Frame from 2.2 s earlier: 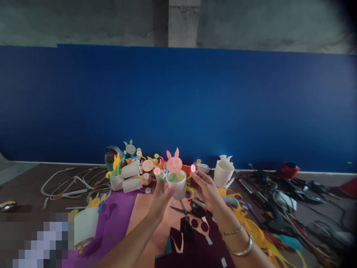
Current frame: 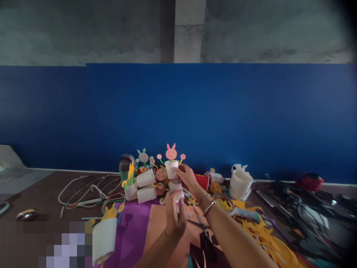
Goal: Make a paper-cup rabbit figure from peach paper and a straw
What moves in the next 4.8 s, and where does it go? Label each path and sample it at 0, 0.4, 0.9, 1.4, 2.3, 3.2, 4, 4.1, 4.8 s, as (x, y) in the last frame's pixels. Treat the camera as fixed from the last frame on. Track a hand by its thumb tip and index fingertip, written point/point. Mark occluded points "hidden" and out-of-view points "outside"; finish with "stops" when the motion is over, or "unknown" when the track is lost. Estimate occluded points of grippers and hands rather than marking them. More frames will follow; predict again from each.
plain white paper cup: hidden hidden (238, 179) (242, 174) (180, 212) (184, 215) (179, 209) stops
black-handled scissors: (205, 229) (205, 229) (205, 229) (205, 229) (205, 229) (209, 224) (216, 214) (217, 222) (212, 242)
left hand: (180, 201)/(181, 192) (182, 202)/(184, 194) (186, 205)/(190, 198) (190, 201)/(195, 196) (190, 222)/(183, 206) (181, 220)/(179, 205) unknown
right hand: (175, 168)/(177, 165) (176, 171)/(179, 165) (244, 177)/(242, 181) (250, 170)/(250, 174) (212, 238)/(209, 221) (217, 235)/(207, 218) (212, 216)/(212, 208) (212, 221)/(210, 216) (216, 245)/(213, 255)

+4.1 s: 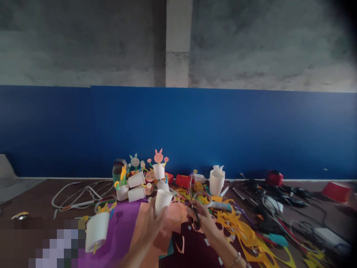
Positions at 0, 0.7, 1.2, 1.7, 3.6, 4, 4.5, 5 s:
plain white paper cup: (163, 202) (162, 203) (163, 204) (164, 205) (169, 211) (168, 211) stops
black-handled scissors: (195, 211) (187, 223) (186, 223) (185, 224) (184, 222) stops
left hand: (167, 207)/(163, 198) (165, 206)/(160, 195) (165, 207)/(164, 202) (164, 207)/(166, 207) (165, 208)/(168, 201) (165, 207)/(166, 210) (165, 209)/(166, 211) (165, 207)/(166, 208)
right hand: (189, 208)/(189, 207) (189, 222)/(187, 232) (188, 220)/(185, 232) (186, 223)/(182, 234) (186, 221)/(182, 234) (184, 223)/(183, 232) stops

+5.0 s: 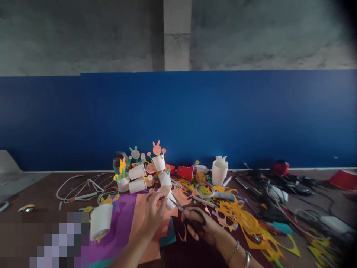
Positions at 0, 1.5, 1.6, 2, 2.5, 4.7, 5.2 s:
plain white paper cup: (169, 199) hidden (168, 197) (167, 196) (183, 212) (167, 197) (167, 196)
black-handled scissors: (185, 211) (185, 211) (185, 213) (194, 202) (195, 205) (187, 216) (187, 217)
right hand: (185, 211)/(185, 221) (181, 215)/(182, 218) (182, 216)/(183, 219) (190, 203)/(189, 202) (187, 204)/(190, 203) (186, 219)/(185, 225) (186, 218)/(185, 224)

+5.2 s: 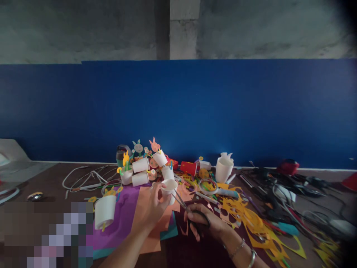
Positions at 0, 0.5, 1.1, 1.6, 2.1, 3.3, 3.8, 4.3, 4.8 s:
plain white paper cup: (169, 191) (169, 189) (168, 188) (166, 188) (164, 187) (161, 187) (167, 188) (170, 191) (172, 193)
thin orange straw: hidden hidden hidden hidden hidden (195, 170) (188, 164) (199, 168) (187, 172)
left hand: (170, 193)/(167, 190) (171, 194)/(170, 195) (170, 195)/(167, 195) (170, 195)/(171, 196) (167, 190)/(166, 191) (162, 188)/(154, 177) (170, 193)/(164, 179) (170, 198)/(166, 183) (171, 200)/(171, 185)
right hand: (188, 214)/(187, 219) (187, 214)/(186, 220) (186, 215)/(186, 220) (182, 210)/(184, 220) (185, 221)/(189, 212) (193, 184)/(191, 185) (190, 170)/(187, 169) (203, 164)/(201, 166) (187, 172)/(185, 173)

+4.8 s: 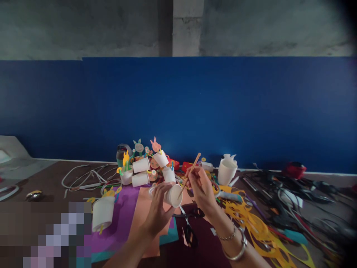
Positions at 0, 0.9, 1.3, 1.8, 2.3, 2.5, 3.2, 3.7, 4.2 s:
plain white paper cup: (173, 196) (180, 204) (184, 203) (175, 195) (169, 192) stops
thin orange straw: (190, 174) (185, 183) (193, 176) (194, 176) (195, 189) (196, 200) (196, 206) (199, 203) (200, 205)
left hand: (172, 203)/(173, 188) (180, 212)/(180, 196) (183, 217)/(181, 195) (180, 205)/(175, 189) (174, 199)/(167, 184) stops
right hand: (190, 175)/(188, 176) (184, 178)/(183, 179) (192, 169)/(194, 173) (193, 172)/(194, 173) (187, 190)/(184, 190) (184, 197)/(178, 196) stops

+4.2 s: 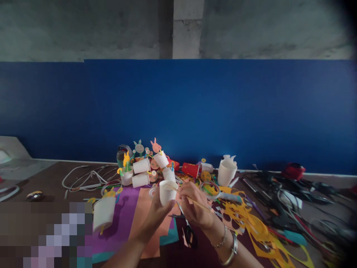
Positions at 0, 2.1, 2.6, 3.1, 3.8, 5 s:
plain white paper cup: (168, 193) (171, 195) (170, 203) (159, 191) (170, 196) (169, 202)
thin orange straw: (200, 205) (177, 179) (161, 188) (192, 169) (186, 171) (197, 208)
left hand: (172, 199)/(168, 185) (175, 204)/(175, 188) (172, 197)/(173, 191) (159, 188)/(169, 189) (174, 203)/(172, 186) (169, 198)/(172, 188)
right hand: (185, 199)/(180, 198) (189, 196)/(176, 174) (181, 192)/(175, 193) (211, 179)/(208, 184) (200, 180)/(198, 182) (177, 195)/(173, 199)

